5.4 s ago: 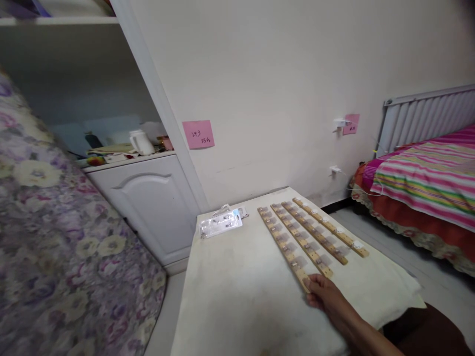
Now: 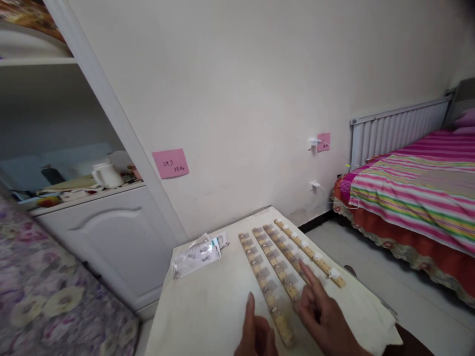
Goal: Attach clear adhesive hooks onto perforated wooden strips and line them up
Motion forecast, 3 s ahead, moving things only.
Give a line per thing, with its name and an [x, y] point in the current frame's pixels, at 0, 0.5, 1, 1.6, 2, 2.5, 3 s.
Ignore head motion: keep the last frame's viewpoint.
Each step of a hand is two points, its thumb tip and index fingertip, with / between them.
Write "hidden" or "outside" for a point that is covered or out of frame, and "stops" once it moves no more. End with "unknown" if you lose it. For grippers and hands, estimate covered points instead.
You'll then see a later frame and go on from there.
right hand: [299, 304]/[302, 263] [308, 271]/[312, 229] [307, 273]/[311, 231] [302, 303]/[299, 296] [299, 347]/[300, 337] [293, 344]/[295, 339] [286, 339]/[287, 332]

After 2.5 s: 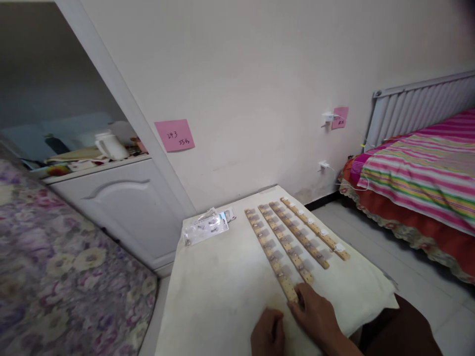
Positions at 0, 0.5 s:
right hand: [295, 301]/[297, 298] [289, 298]/[290, 292]

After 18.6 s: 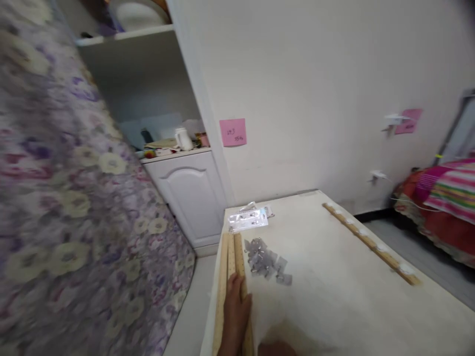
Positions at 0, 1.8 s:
perforated wooden strip: [242, 289] [243, 258]
wooden strip with white hooks: [369, 243] [353, 232]
left hand: [246, 294]/[245, 279] [251, 281]/[245, 272]

